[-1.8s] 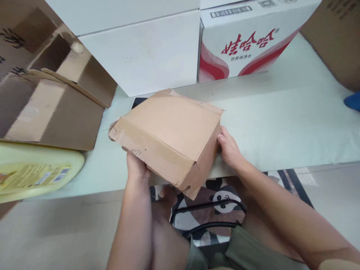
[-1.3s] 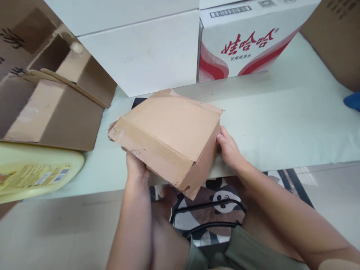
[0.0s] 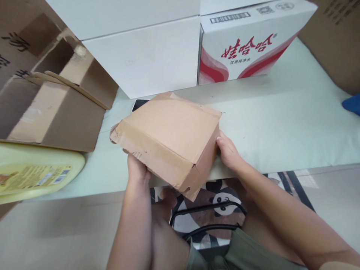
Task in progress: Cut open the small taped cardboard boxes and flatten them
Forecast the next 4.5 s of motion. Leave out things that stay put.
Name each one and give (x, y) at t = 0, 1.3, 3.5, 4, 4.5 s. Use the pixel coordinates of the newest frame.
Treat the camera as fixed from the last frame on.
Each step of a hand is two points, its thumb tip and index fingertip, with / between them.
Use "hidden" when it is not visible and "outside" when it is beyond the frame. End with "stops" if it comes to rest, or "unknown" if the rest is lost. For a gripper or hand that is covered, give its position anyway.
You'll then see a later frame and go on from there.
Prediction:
small brown cardboard box: (169, 141) (169, 142) (179, 130) (178, 130) (179, 135)
left hand: (133, 136)/(145, 138) (135, 136)/(145, 138) (172, 159)/(165, 143) (151, 152)/(161, 147) (143, 136)/(136, 133)
right hand: (216, 136)/(206, 136) (216, 136)/(206, 134) (221, 130)/(221, 131) (219, 131)/(220, 133) (221, 139)/(219, 139)

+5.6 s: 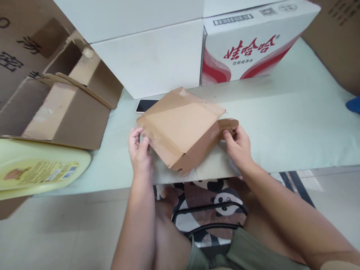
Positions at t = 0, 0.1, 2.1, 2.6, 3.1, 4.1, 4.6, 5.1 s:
small brown cardboard box: (181, 129) (181, 129) (187, 129) (177, 113) (202, 108) (194, 135) (200, 139) (201, 142)
right hand: (224, 132)/(223, 129) (224, 132)/(223, 129) (207, 156)/(195, 147) (215, 154)/(208, 125) (206, 166)/(193, 142) (230, 136)/(222, 136) (222, 140)/(220, 135) (227, 141)/(220, 138)

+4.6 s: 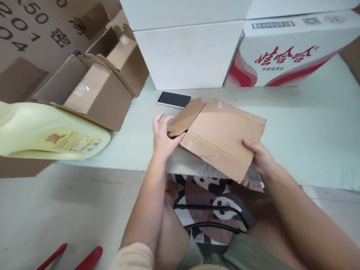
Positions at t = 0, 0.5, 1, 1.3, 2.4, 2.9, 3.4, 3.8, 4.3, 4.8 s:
small brown cardboard box: (218, 137) (217, 140) (219, 129) (216, 136) (223, 136) (228, 133) (215, 132) (230, 124) (280, 99) (329, 74)
left hand: (183, 134)/(172, 118) (172, 133)/(170, 124) (157, 123)/(161, 117) (175, 131)/(175, 128) unknown
right hand: (240, 140)/(237, 136) (246, 142)/(237, 139) (247, 139)/(242, 135) (248, 144)/(242, 143) (242, 158)/(250, 149) (242, 156)/(250, 148) (238, 157)/(242, 149) (259, 143)/(263, 142) unknown

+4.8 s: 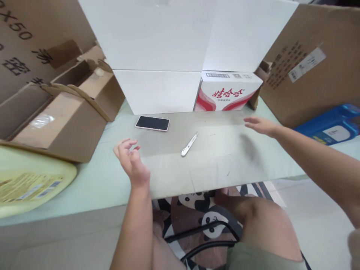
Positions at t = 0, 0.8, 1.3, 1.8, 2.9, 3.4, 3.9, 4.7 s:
small brown cardboard box: (52, 124) (43, 125) (75, 137) (157, 182) (177, 153) (168, 156) (178, 149) (172, 149)
slim silver knife: (189, 145) (189, 145) (189, 145) (189, 145) (189, 145) (189, 145) (189, 145) (202, 146)
left hand: (133, 151)/(137, 144) (27, 201)/(37, 194) outside/(7, 224) (95, 161)/(106, 148) (157, 146)/(139, 134) (140, 147)/(144, 142) (161, 151)/(159, 150) (163, 152)/(169, 148)
right hand: (245, 122)/(243, 121) (42, 160)/(20, 146) (80, 138)/(84, 144) (198, 203)/(188, 212) (201, 154)/(211, 130) (203, 150)/(195, 153) (200, 172)/(192, 157) (205, 153)/(205, 146)

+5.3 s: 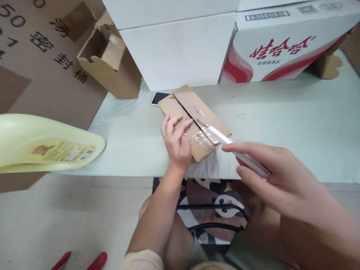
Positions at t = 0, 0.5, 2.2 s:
small brown cardboard box: (194, 122) (195, 122) (169, 117)
slim silver knife: (231, 146) (214, 145) (244, 120)
left hand: (183, 133)/(192, 122) (185, 132)/(192, 122) (152, 136)/(156, 125)
right hand: (238, 167)/(221, 158) (233, 174)/(212, 152) (208, 156)/(204, 130)

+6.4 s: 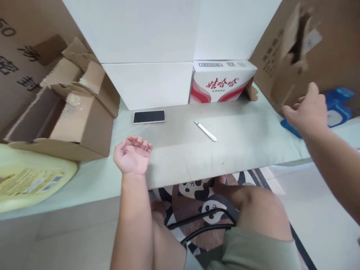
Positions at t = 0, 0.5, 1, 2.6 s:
small brown cardboard box: (292, 60) (258, 97) stops
small brown cardboard box: (66, 124) (66, 124) (102, 144) (165, 157)
left hand: (124, 141)/(132, 140) (74, 165)/(81, 172) (6, 198)/(23, 206) (130, 139)/(118, 141)
right hand: (279, 107)/(291, 94) (104, 153)/(90, 140) (115, 160)/(113, 163) (202, 163)/(194, 153)

